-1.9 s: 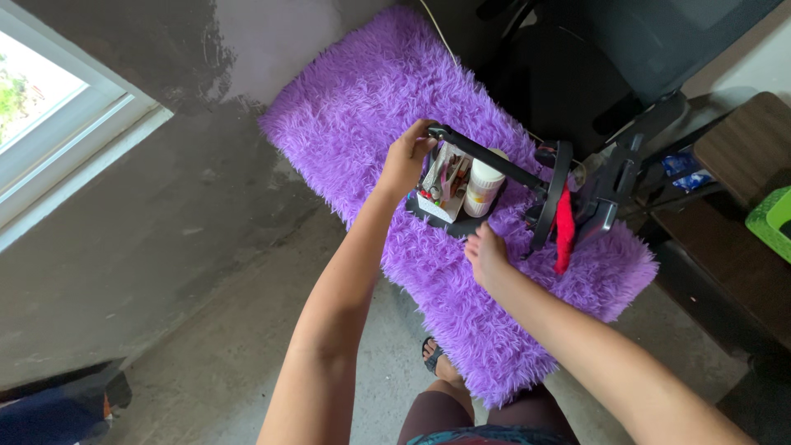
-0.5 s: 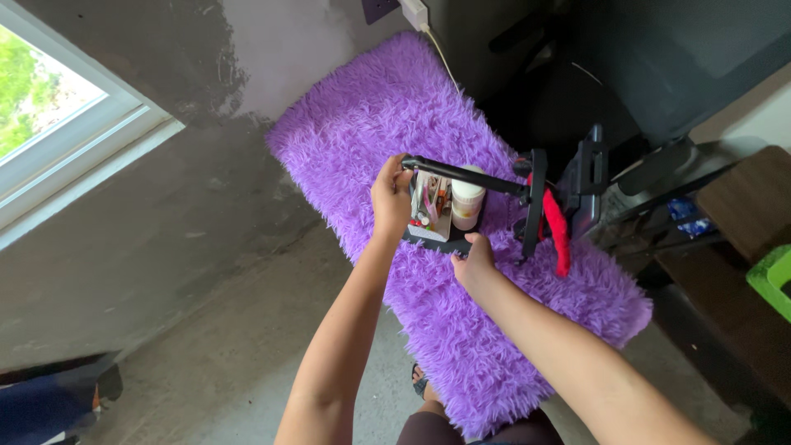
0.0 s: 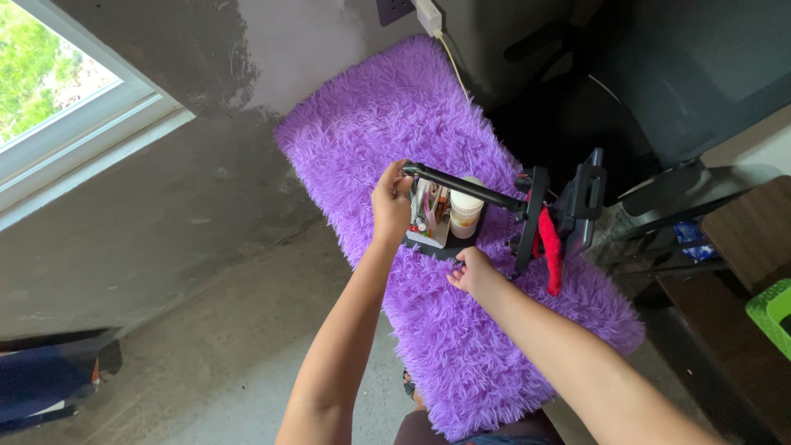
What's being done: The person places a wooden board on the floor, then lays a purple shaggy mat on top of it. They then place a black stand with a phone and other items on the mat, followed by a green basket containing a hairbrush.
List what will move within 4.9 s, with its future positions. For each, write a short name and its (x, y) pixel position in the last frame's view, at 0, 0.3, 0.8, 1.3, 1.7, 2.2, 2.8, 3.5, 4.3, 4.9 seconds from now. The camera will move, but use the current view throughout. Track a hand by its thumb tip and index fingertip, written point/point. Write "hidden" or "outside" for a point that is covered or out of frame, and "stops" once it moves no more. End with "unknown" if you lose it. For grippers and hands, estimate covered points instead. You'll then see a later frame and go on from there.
black tablet stand with accessories: (463, 208) (462, 208) (462, 207) (459, 200) (455, 199) (456, 188) (455, 178) (449, 185) stops
left hand: (409, 180)/(408, 163) (405, 179)/(406, 164) (404, 179)/(404, 165) (397, 177)/(398, 163) (395, 177)/(395, 164) (393, 173)/(389, 159) (401, 189)/(392, 176) (395, 197)/(388, 186) (398, 207)/(392, 192) (397, 200)/(390, 185)
right hand: (459, 255)/(462, 256) (459, 254)/(459, 258) (464, 253)/(468, 253) (467, 240)/(472, 241) (471, 236)/(471, 238) (472, 222)/(472, 225) (479, 207)/(482, 208) (478, 213)/(472, 208) (477, 232)/(480, 216) (474, 231)/(478, 216)

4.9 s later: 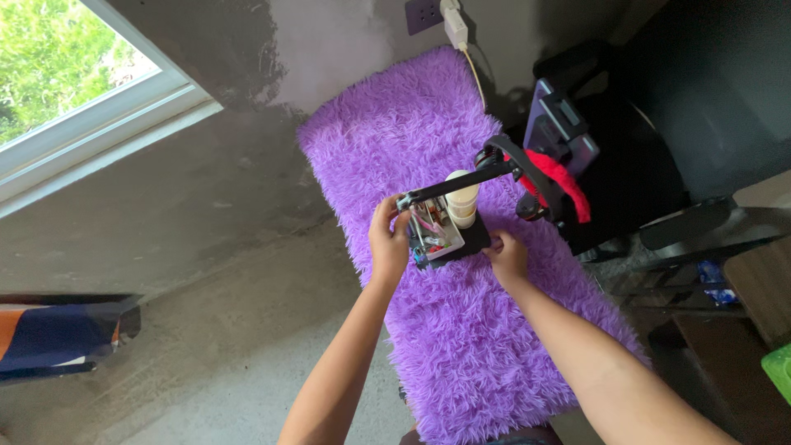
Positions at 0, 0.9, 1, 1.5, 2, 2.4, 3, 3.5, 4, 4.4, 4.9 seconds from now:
black tablet stand with accessories: (462, 201) (458, 202) (457, 202) (495, 209) stops
black headset cable: hidden hidden hidden hidden hidden hidden (570, 225) (554, 221) (553, 223) (570, 226) (593, 231)
left hand: (407, 213)/(402, 197) (402, 215)/(398, 201) (402, 215)/(397, 200) (464, 240)/(457, 220) (580, 274)/(589, 269) (556, 263)/(555, 255) (531, 238)/(528, 227) (540, 217)/(541, 218) (551, 235)/(551, 228) (572, 255)/(562, 249) (569, 217)/(569, 210)
right hand: (483, 251)/(490, 236) (485, 246)/(489, 232) (484, 248)/(490, 235) (529, 274)/(533, 263) (635, 291)/(632, 284) (641, 270)/(633, 265) (593, 227)/(582, 228) (554, 225)/(549, 222) (542, 235)/(530, 226) (573, 210)/(566, 215) (586, 241)/(574, 244)

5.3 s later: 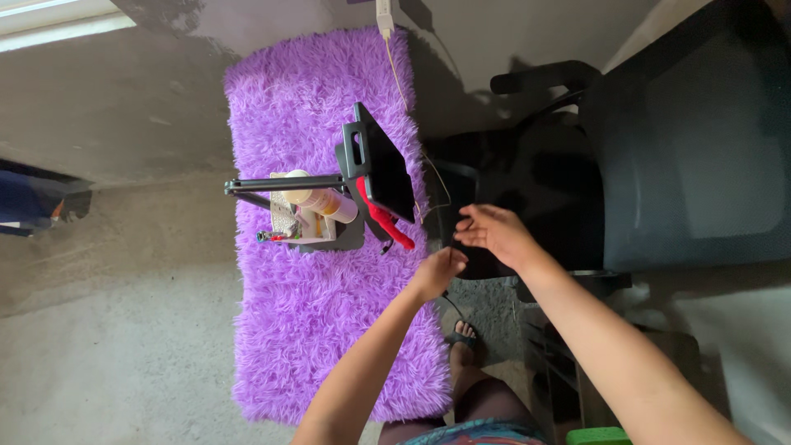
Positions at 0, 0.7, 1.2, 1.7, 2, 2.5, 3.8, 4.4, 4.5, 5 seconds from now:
black headset cable: (452, 245) (462, 249) (460, 232) (456, 228) (443, 205) (473, 196) (479, 207) (467, 191) (478, 183) (466, 214)
left hand: (461, 263)/(461, 256) (447, 221)/(444, 210) (439, 244)/(449, 222) (434, 238)/(436, 232) (406, 242)/(408, 231) (459, 244)/(444, 230) (442, 239)/(447, 231) (449, 225)/(444, 224) (447, 226)/(446, 228) (451, 223)/(453, 225)
right hand: (476, 206)/(464, 211) (471, 254)/(468, 248) (462, 230)/(453, 207) (457, 218)/(451, 218) (453, 189)/(450, 190) (476, 181)/(472, 186) (477, 198)/(477, 201) (485, 175)/(483, 172) (496, 179)/(493, 161) (467, 228)/(452, 203)

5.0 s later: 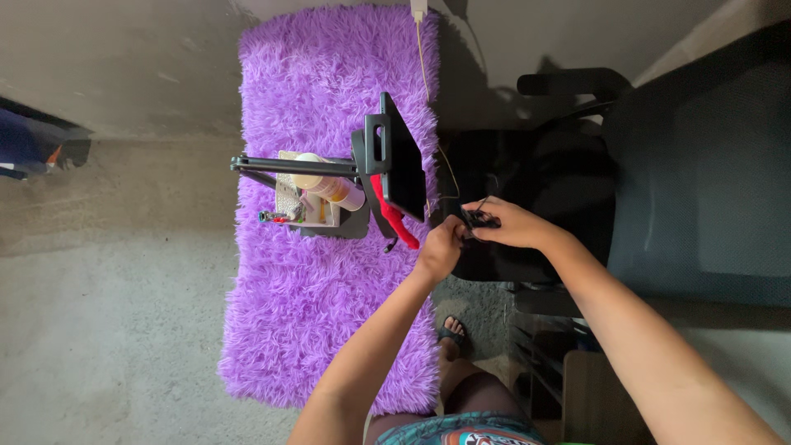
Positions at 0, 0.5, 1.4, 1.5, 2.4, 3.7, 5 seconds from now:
black headset cable: (477, 220) (466, 227) (442, 185) (439, 185) (429, 199) (365, 245) (338, 252)
left hand: (460, 227)/(462, 229) (457, 216)/(460, 223) (401, 231)/(398, 220) (399, 234)/(394, 220) (412, 225)/(412, 223) (350, 247)/(353, 248) (320, 254)/(326, 252)
right hand: (476, 234)/(464, 207) (471, 232)/(461, 216) (450, 187)/(436, 180) (444, 187)/(428, 178) (420, 212)/(420, 188) (442, 229)/(453, 212) (449, 199)/(441, 190)

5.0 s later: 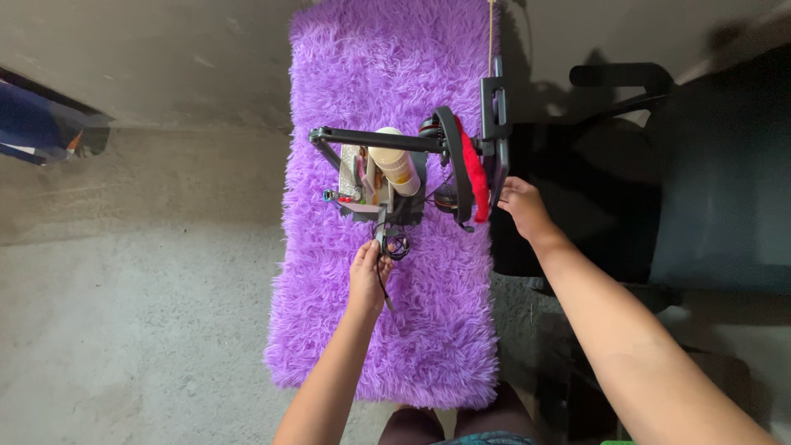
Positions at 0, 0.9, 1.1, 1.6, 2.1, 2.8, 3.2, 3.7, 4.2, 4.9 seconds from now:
black headset cable: (392, 242) (375, 268) (362, 274) (363, 277) (369, 270) (393, 250) (389, 246) (384, 241) (388, 245) (400, 244)
round black ear pad: hidden (450, 231) (433, 234) (403, 271) (407, 270) stops
left hand: (373, 244)/(379, 242) (362, 268)/(362, 260) (344, 270)/(349, 265) (345, 265)/(353, 265) (351, 257)/(357, 256) (376, 245)/(383, 236) (374, 261)/(381, 238) (380, 276)/(368, 252) (370, 264)/(371, 253) (382, 259)/(379, 247)
right hand: (501, 191)/(492, 182) (441, 227)/(451, 210) (426, 245)/(433, 216) (395, 279)/(402, 253) (400, 260)/(391, 245) (439, 245)/(443, 223) (434, 249)/(430, 239) (435, 261)/(434, 245) (421, 277)/(426, 254) (444, 253)/(451, 247)

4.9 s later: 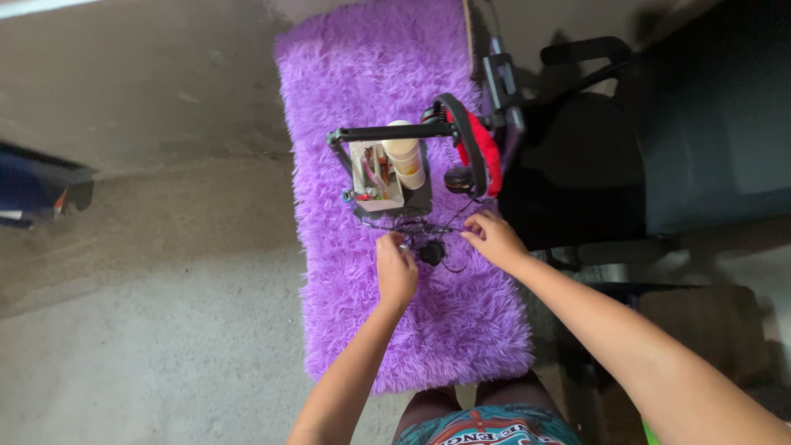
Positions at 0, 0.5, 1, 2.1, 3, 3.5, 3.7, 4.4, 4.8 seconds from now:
green plastic basket: (635, 407) (635, 407) (635, 407) (684, 443) (460, 317) (423, 312) (422, 319) (412, 329) (412, 329)
black bunny-eared mirror: hidden hidden outside outside (471, 313) (437, 306) (436, 316) (413, 312) (398, 274)
left hand: (405, 248)/(400, 237) (468, 226)/(500, 222) (638, 372)/(647, 346) (621, 400)/(616, 375) (403, 308)/(400, 298) (377, 306)/(370, 296) (376, 291)/(371, 276) (388, 287)/(389, 269) (393, 271)/(398, 253)
right hand: (464, 234)/(469, 227) (488, 272)/(488, 235) (652, 360)/(619, 335) outside (504, 334)/(506, 322) (474, 319)/(482, 299) (445, 330)/(471, 271) (429, 302)/(462, 262) (393, 279)/(395, 219)

